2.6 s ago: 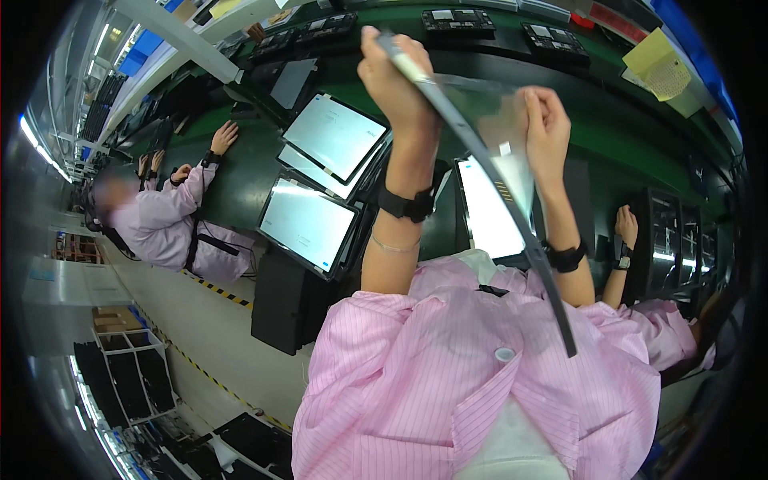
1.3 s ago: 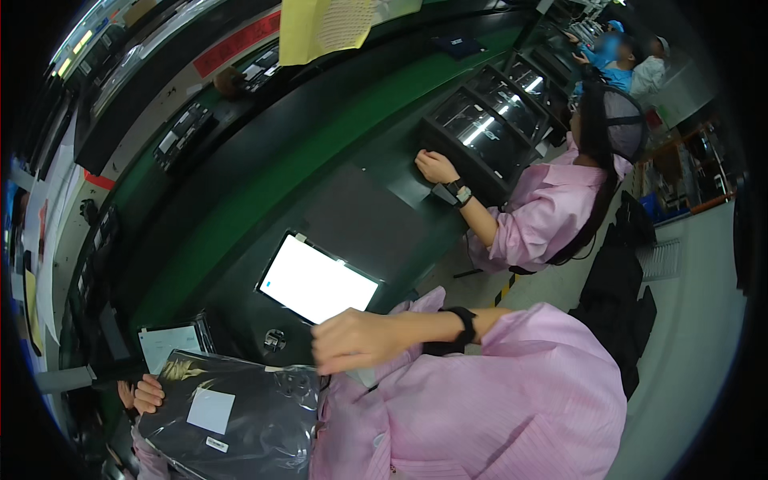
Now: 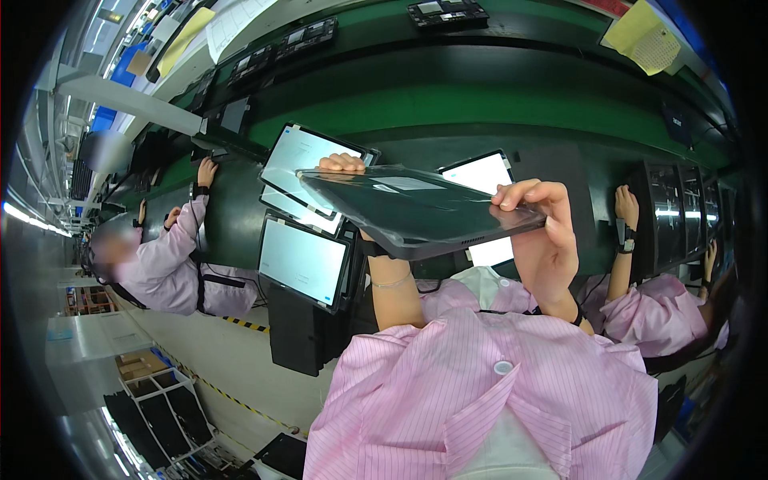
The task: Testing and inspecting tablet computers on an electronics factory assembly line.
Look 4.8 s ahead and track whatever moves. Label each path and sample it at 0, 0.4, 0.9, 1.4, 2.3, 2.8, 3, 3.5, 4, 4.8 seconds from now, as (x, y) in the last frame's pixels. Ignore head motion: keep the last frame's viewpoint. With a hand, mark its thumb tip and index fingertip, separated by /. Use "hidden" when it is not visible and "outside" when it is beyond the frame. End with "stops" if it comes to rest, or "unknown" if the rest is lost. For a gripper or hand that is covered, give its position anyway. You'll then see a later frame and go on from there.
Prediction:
black tablet with protective film: (426, 210) (427, 190) (472, 156) (480, 162) (459, 247) (485, 202) (471, 198) (469, 207) (465, 219) (479, 222)
left hand: (336, 173)/(343, 167) (319, 159)/(338, 165) (298, 139)/(327, 145) (280, 151)/(320, 144) (339, 267)/(373, 246) (404, 219)/(420, 203) (407, 207)/(416, 210) (399, 221)/(403, 224) (409, 219)/(419, 227) (428, 218)/(440, 222)
right hand: (548, 222)/(530, 200) (564, 220)/(550, 183) (596, 209)/(584, 164) (594, 200)/(578, 162) (543, 160)/(524, 169) (562, 196)/(537, 171) (587, 190)/(534, 157) (583, 180)/(541, 158) (570, 158)/(529, 127) (567, 154)/(535, 126)

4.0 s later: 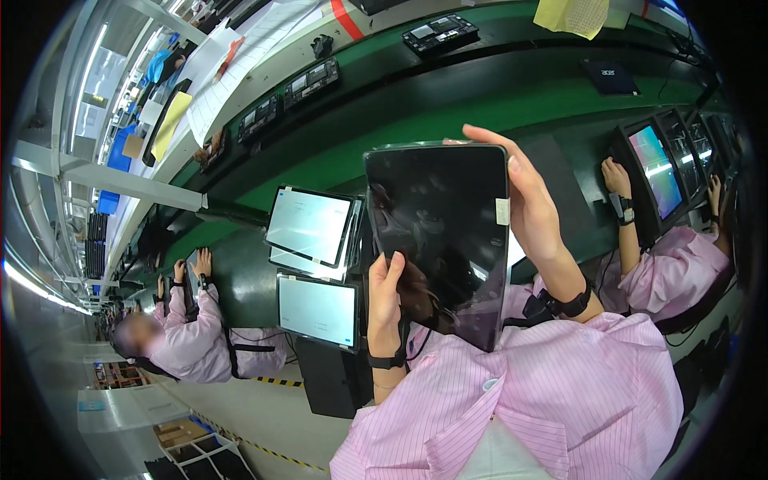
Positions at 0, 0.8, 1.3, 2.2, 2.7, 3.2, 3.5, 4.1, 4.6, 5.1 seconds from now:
black tablet with protective film: (442, 240) (459, 238) (459, 240) (456, 240) (457, 242) (458, 235) (458, 237) (454, 241) (445, 234) (467, 254)
left hand: (398, 252)/(409, 257) (418, 247)/(431, 248) (418, 247)/(429, 252) (419, 247)/(429, 252) (418, 247)/(430, 252) (417, 262)/(424, 251) (418, 276)/(418, 256) (411, 283)/(409, 261) (428, 289)/(408, 282) (419, 293)/(408, 295)

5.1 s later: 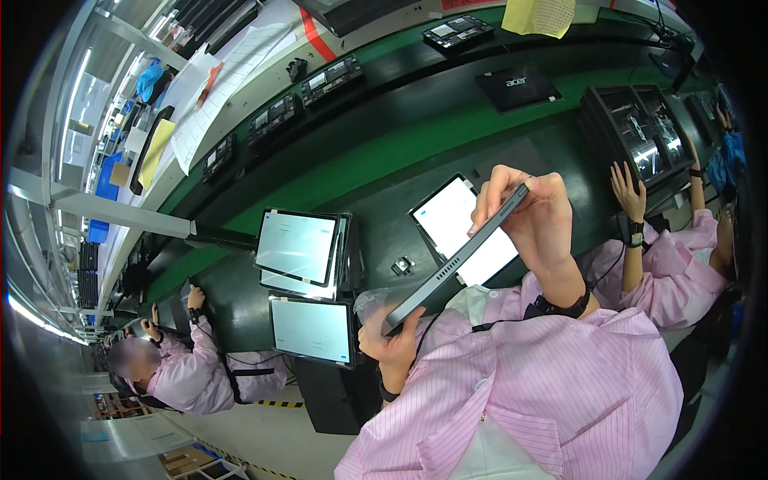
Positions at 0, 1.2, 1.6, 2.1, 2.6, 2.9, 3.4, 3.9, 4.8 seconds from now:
black tablet with protective film: (454, 264) (424, 253) (424, 254) (422, 250) (431, 241) (477, 224) (527, 195) stops
black tablet with protective film: (518, 88) (518, 88) (518, 88) (518, 88) (518, 88) (518, 88) (518, 88) (437, 75) (378, 91)
left hand: (410, 306)/(399, 309) (404, 290)/(396, 282) (404, 292)/(396, 286) (403, 289)/(396, 281) (410, 279)/(404, 268) (449, 268)/(444, 257) (461, 189)/(437, 177) (469, 185)/(441, 173) (439, 208)/(435, 202)
right hand: (533, 177)/(496, 211) (486, 163)/(445, 170) (490, 168)/(453, 176) (484, 169)/(455, 176) (487, 153)/(459, 163) (505, 156)/(502, 159) (539, 151)/(544, 140) (467, 114)/(462, 97) (442, 108)/(431, 79)

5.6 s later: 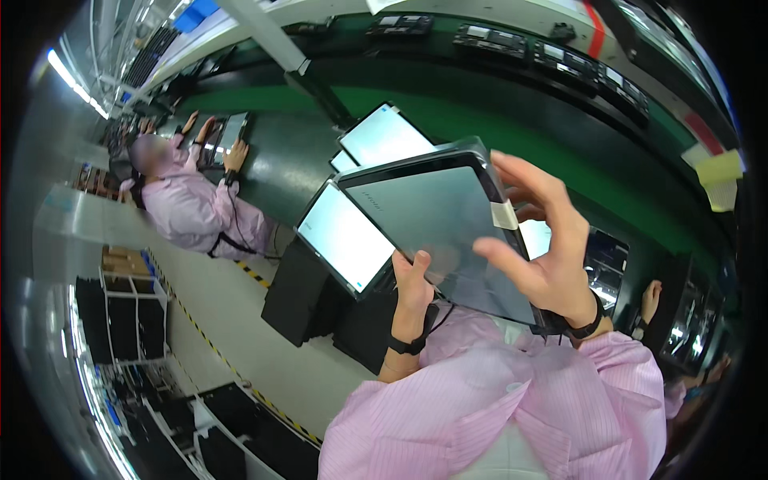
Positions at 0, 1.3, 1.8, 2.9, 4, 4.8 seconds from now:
black tablet with protective film: (446, 234) (516, 273) (529, 272) (481, 255) (491, 252) (386, 181)
left hand: (419, 249)/(421, 227) (454, 256)/(456, 242) (460, 257)/(464, 243) (438, 248)/(441, 239) (452, 249)/(452, 243) (360, 178)/(365, 181)
right hand: (493, 230)/(504, 178) (579, 220)/(559, 199) (581, 217)/(565, 205) (617, 243)/(627, 241) (616, 251)/(624, 254) (617, 251)/(625, 253)

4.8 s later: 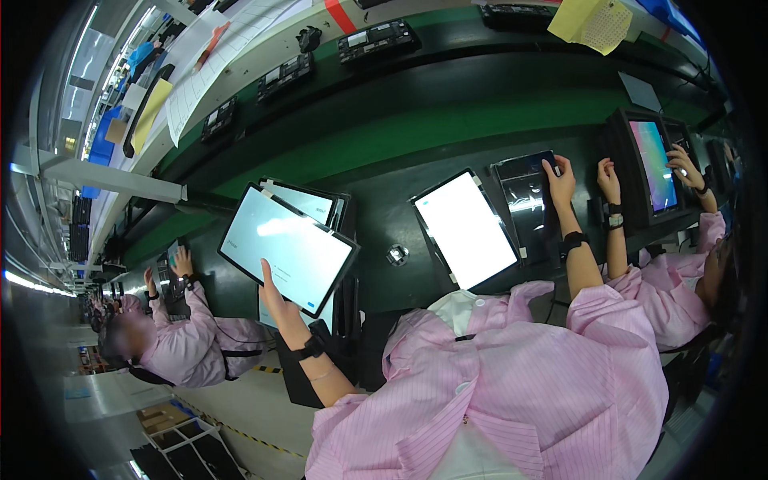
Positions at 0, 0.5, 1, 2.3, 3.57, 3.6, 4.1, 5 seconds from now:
black tablet with protective film: (288, 250) (281, 234) (287, 234) stops
left hand: (265, 261)/(275, 258) (263, 244)/(265, 247) (273, 245)/(278, 267) (454, 256)/(423, 235) (470, 313)/(461, 296) (470, 313)/(460, 296) (464, 306)/(456, 299) (462, 296)/(464, 258)
right hand: (546, 162)/(556, 157) (548, 162)/(556, 157) (549, 162)/(557, 157) (472, 190)/(479, 175) (472, 192)/(478, 174) (474, 193)/(480, 176) (485, 222)/(505, 204) (470, 198)/(464, 217)

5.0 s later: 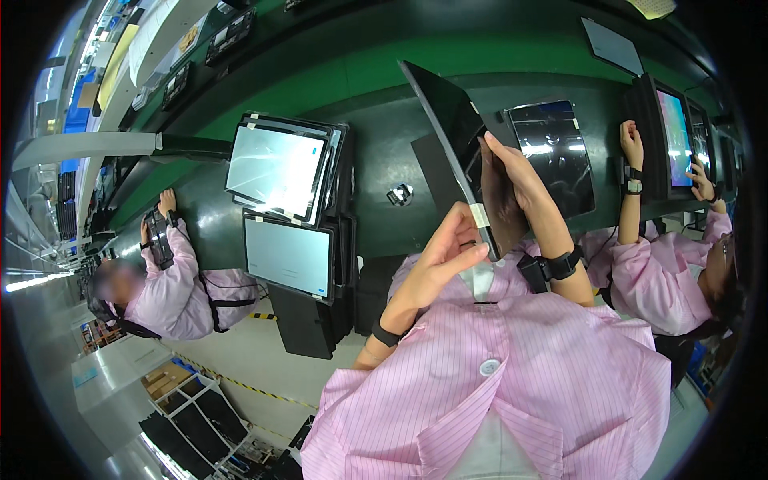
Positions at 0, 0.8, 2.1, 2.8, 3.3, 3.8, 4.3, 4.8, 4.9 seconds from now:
black tablet with protective film: (468, 162) (469, 154) (433, 197) (442, 207) (442, 210) (447, 209) (452, 189) (457, 183) (456, 181)
left hand: (487, 251)/(487, 203) (487, 245)/(489, 222) (367, 235)/(380, 218) (375, 245)/(390, 238) (372, 247)/(391, 227) (377, 240)/(405, 225) (401, 199)/(415, 192) (428, 178)/(443, 187) (429, 176)/(445, 184)
right hand: (490, 135)/(479, 156) (492, 129)/(478, 149) (534, 118)/(487, 110) (547, 121)/(485, 137) (551, 126)/(489, 135) (548, 127)/(485, 142) (522, 107)/(491, 112) (511, 118)/(481, 136) (511, 115)/(481, 134)

